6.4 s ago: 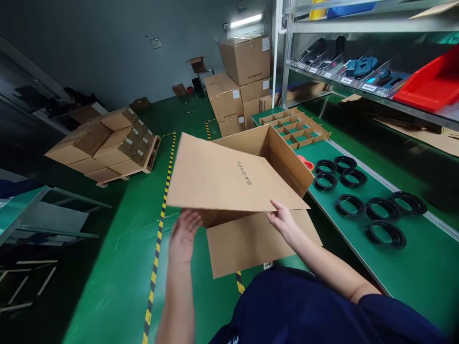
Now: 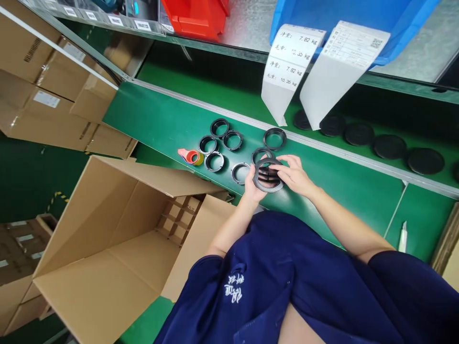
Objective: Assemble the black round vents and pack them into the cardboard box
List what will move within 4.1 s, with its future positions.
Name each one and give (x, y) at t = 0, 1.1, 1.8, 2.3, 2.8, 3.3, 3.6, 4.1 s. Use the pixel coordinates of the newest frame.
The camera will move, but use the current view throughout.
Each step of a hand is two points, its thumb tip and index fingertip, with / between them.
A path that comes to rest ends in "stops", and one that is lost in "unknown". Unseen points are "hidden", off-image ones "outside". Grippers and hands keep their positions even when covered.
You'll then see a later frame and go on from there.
black round vent cover: (268, 175) (271, 182) (273, 185) (292, 191) stops
black round vent cover: (303, 119) (303, 119) (303, 119) (291, 142) (275, 168) (279, 184) (279, 184) (275, 182)
left hand: (253, 162)/(267, 157) (254, 185)/(264, 187) (255, 182)/(258, 187) (278, 184)/(275, 181) (263, 158)/(272, 153) (263, 175)/(277, 168) (261, 176)/(279, 169) (262, 169)/(278, 168)
right hand: (278, 171)/(269, 168) (268, 201)/(269, 174) (264, 187)/(260, 175) unknown

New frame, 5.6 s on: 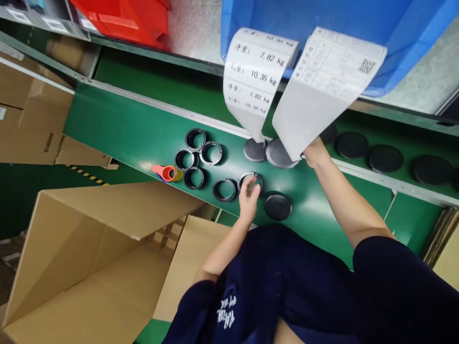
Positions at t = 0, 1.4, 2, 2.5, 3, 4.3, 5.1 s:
black round vent cover: (282, 153) (250, 195) (248, 186) (255, 186) stops
black round vent cover: (328, 134) (328, 134) hidden hidden (256, 200) (227, 219) (225, 190)
left hand: (256, 184)/(256, 178) (231, 208)/(244, 202) (228, 209)/(234, 209) (244, 201)/(245, 200) (235, 196)/(253, 194) (211, 213)/(226, 205) (229, 205)/(219, 189)
right hand: (284, 148)/(284, 148) (245, 215)/(243, 188) (236, 190)/(234, 175) (298, 124)/(291, 128) (268, 215)/(271, 213) (231, 237)/(219, 210) (221, 181)/(220, 164)

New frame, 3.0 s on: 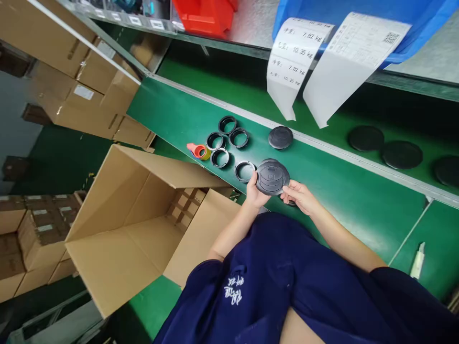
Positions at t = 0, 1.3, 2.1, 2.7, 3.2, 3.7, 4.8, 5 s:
black round vent cover: (292, 194) (292, 194) (292, 194) (292, 194) hidden hidden (286, 197) (262, 210)
black round vent cover: (280, 138) (280, 138) (280, 138) (253, 171) (178, 206) (185, 203) (181, 203) (181, 203)
black round vent cover: (272, 171) (272, 171) (272, 171) (272, 171) hidden hidden (273, 169) (236, 205)
black round vent cover: (273, 177) (242, 193) (244, 170) (211, 212) (166, 220) (178, 214) stops
black plastic vent ring: (292, 198) (292, 198) (292, 198) (292, 198) hidden hidden (286, 200) (266, 214)
black plastic vent ring: (280, 143) (280, 143) (280, 143) (247, 177) hidden hidden hidden hidden
black plastic vent ring: (269, 173) (269, 173) (269, 173) (269, 173) hidden hidden (279, 171) (251, 206)
black plastic vent ring: (245, 172) (245, 172) (245, 175) (217, 205) hidden hidden hidden hidden
left hand: (254, 170)/(271, 170) (229, 185)/(243, 182) (245, 185)/(239, 169) (225, 221)/(206, 199) (176, 218)/(164, 215) (183, 213)/(179, 211) (283, 184)/(286, 161) (252, 215)/(253, 190)
right hand: (283, 186)/(285, 190) (243, 211)/(236, 185) (242, 161)/(244, 146) (252, 186)/(245, 155) (181, 214)/(171, 204) (186, 207)/(183, 201) (283, 204)/(295, 181) (269, 216)/(270, 187)

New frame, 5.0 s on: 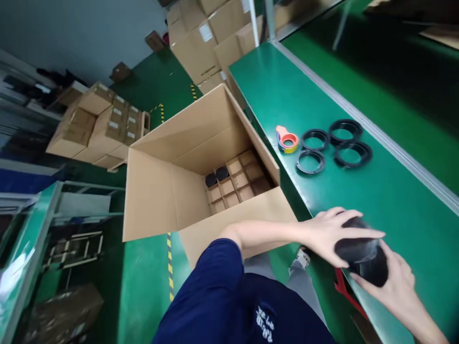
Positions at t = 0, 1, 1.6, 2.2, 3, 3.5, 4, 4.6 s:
black round vent cover: (372, 268) (246, 160) (247, 160) (240, 162) stops
black round vent cover: (355, 240) (232, 166) (227, 167) stops
black plastic vent ring: (345, 132) (345, 132) (345, 132) (345, 132) (345, 132) (369, 138) (412, 180) (412, 180)
black plastic vent ring: (352, 154) hidden hidden hidden (353, 149) (354, 163) (411, 206) outside
black plastic vent ring: (315, 140) hidden hidden hidden (325, 135) (336, 141) (367, 175) (367, 175)
black plastic vent ring: (311, 162) (311, 162) (311, 162) (311, 162) (311, 162) (317, 164) (345, 196) (345, 196)
left hand: (348, 262)/(375, 233) (244, 169)/(240, 162) (232, 176)/(226, 171) (248, 174)/(248, 168) (355, 160)/(343, 145) (363, 165)/(356, 145) (415, 218)/(410, 193) outside
right hand: (351, 272)/(379, 238) (249, 164)/(252, 156) (248, 162)/(252, 155) (234, 188)/(234, 186) (402, 283)/(380, 272) unknown

